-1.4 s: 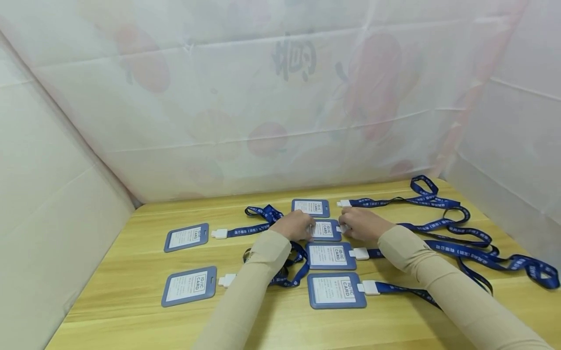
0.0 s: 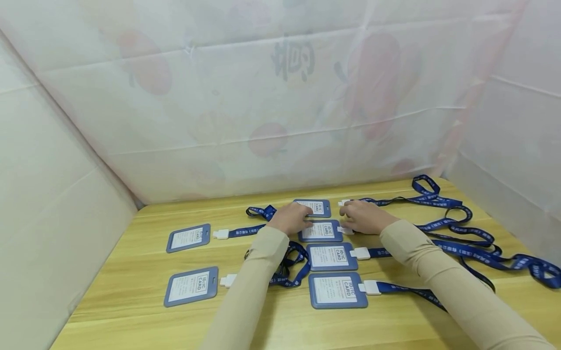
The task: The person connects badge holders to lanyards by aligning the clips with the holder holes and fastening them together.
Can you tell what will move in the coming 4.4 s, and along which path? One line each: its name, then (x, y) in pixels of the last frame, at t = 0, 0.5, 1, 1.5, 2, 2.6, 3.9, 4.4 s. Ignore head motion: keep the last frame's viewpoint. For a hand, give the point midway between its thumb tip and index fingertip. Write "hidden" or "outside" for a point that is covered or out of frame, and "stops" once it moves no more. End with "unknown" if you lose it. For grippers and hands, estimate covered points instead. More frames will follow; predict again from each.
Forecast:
left hand: (318, 222) (315, 217) (311, 212) (310, 211) (309, 209) (313, 210) stops
right hand: (345, 222) (347, 218) (347, 218) (346, 216) (351, 208) (353, 204) (349, 210) (349, 209)

